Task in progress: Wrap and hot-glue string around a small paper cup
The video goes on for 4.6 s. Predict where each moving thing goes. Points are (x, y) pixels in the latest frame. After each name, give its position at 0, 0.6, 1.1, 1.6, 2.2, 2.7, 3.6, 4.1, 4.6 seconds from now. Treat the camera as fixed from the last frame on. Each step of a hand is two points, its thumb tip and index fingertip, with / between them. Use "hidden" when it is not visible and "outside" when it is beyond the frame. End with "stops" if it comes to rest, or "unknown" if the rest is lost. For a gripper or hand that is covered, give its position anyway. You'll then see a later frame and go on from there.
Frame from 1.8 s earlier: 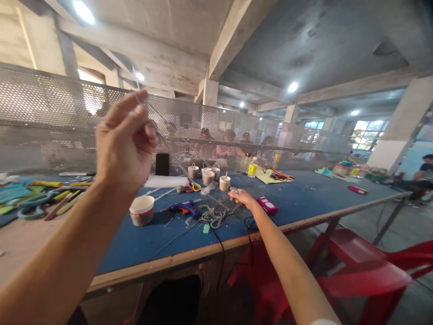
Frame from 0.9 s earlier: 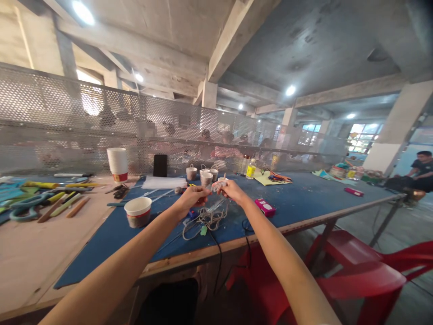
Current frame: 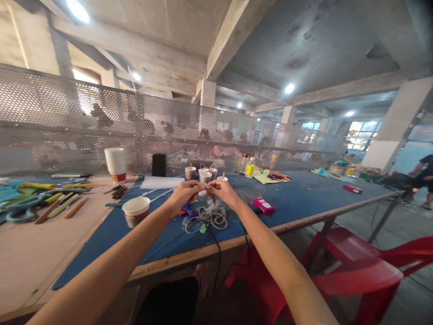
tangled grey-white string: (210, 217) (211, 217) (212, 217) (217, 214) (214, 214) (217, 213) (213, 215) (220, 212) (207, 215)
left hand: (208, 187)/(203, 190) (205, 198)/(201, 199) (198, 195)/(197, 195) (185, 167)/(188, 167) (153, 154)/(158, 152) (113, 144)/(115, 139) (110, 159)/(116, 154) (97, 207)/(98, 203) (136, 213)/(133, 206)
right hand: (206, 187)/(206, 186) (216, 182)/(217, 181) (228, 182)/(228, 186) (235, 190)/(235, 195) (209, 183)/(211, 192) (223, 185)/(227, 192) (208, 177)/(211, 187) (231, 161)/(232, 170) (190, 182)/(194, 190)

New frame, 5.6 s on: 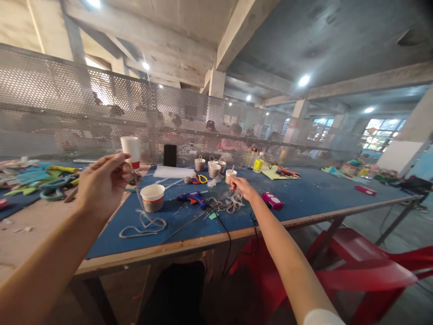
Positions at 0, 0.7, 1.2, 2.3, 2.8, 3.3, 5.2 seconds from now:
small paper cup with red band: (153, 199) (153, 199) (153, 199) (153, 199) (153, 199) (153, 199) (157, 191)
tangled grey-white string: (225, 205) (216, 209) (215, 205) (205, 216) (209, 209) (194, 212) (186, 215)
left hand: (131, 159)/(131, 159) (177, 186)/(175, 190) (164, 200)/(159, 207) (174, 208)/(172, 214) (150, 219)/(146, 224) unknown
right hand: (229, 176)/(232, 184) (208, 182)/(210, 189) (241, 155)/(233, 163) (181, 205)/(177, 196) (216, 176)/(212, 176) (196, 181)/(193, 184) (164, 190)/(165, 190)

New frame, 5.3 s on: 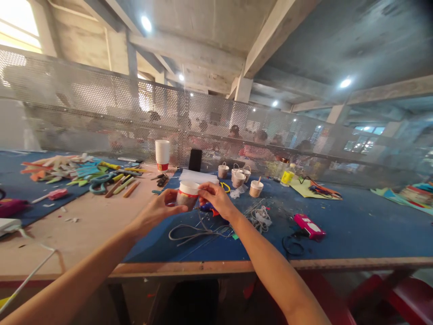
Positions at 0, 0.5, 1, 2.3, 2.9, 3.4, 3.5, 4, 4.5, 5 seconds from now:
small paper cup with red band: (188, 195) (207, 184) (210, 187) (204, 191) stops
left hand: (187, 206)/(185, 196) (202, 186)/(210, 185) (207, 188)/(214, 189) (203, 193)/(211, 191) (207, 192)/(213, 190) (206, 192)/(212, 191) (203, 191)/(209, 189) stops
right hand: (198, 192)/(198, 191) (218, 179)/(216, 176) (224, 180)/(222, 180) (215, 188)/(215, 191) (210, 192)/(212, 194) (209, 195)/(209, 197) (211, 193)/(211, 197) (218, 200)/(224, 201) (205, 202)/(210, 198) (205, 199)/(209, 199)

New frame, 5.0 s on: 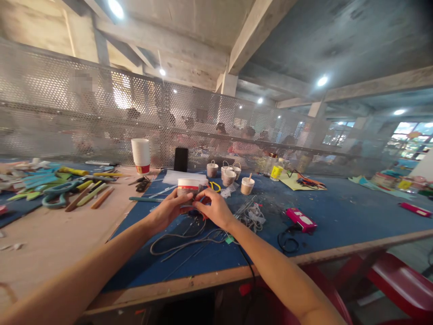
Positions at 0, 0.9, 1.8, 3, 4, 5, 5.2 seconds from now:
small paper cup with red band: (188, 192) (190, 197) (193, 205) (190, 198) (172, 188) (169, 185) (175, 188)
tangled grey-white string: (197, 238) (197, 240) (197, 242) (198, 239) (204, 230) stops
blue hot glue gun: (206, 218) (206, 218) (206, 218) (206, 218) (218, 177) (231, 164) (213, 173)
left hand: (193, 195)/(196, 190) (192, 200)/(195, 188) (196, 200)/(201, 195) (187, 196)/(195, 184) (169, 186)/(177, 181) (164, 182)/(176, 178) (169, 186)/(181, 183)
right hand: (193, 203)/(197, 203) (200, 193)/(198, 193) (201, 197)/(197, 194) (212, 196)/(213, 196) (218, 180)/(221, 183) (232, 170)/(227, 171) (213, 182)/(209, 184)

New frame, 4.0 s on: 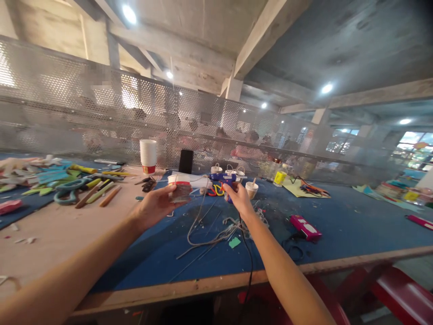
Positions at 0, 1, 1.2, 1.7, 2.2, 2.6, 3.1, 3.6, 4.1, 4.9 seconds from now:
small paper cup with red band: (179, 190) (176, 187) (183, 190) (187, 195) (191, 197) (197, 214) (198, 210) (191, 196) (185, 191) (184, 191)
blue hot glue gun: (226, 181) (242, 170) (224, 178) (217, 185) (218, 188) (227, 182) (225, 182) (222, 184) (211, 193) (212, 193)
left hand: (177, 187)/(185, 184) (172, 183)/(183, 180) (177, 188)/(188, 185) (182, 192)/(193, 192) (188, 194)/(199, 191) (194, 207)/(205, 210) (192, 205)/(204, 202) (184, 195)/(195, 193) (179, 191)/(187, 187) (179, 189)/(187, 187)
right hand: (224, 184)/(227, 187) (239, 175)/(233, 176) (220, 186)/(216, 188) (208, 194)/(209, 196) (202, 199)/(208, 198) (213, 191)/(216, 192) (215, 188)/(213, 189) (215, 190)/(212, 193) (207, 201)/(212, 200) (206, 201)/(208, 195)

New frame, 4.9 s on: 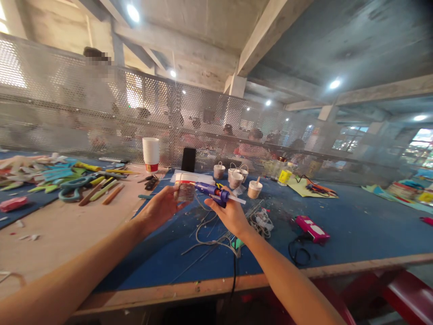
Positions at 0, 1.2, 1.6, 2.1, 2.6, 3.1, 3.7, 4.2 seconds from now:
right hand: (208, 200)/(210, 194) (206, 201)/(209, 196) (207, 200)/(209, 193) (209, 198)/(210, 204) (211, 195)/(211, 200) (210, 196)/(210, 203) (211, 195)/(211, 202) (209, 199)/(215, 210)

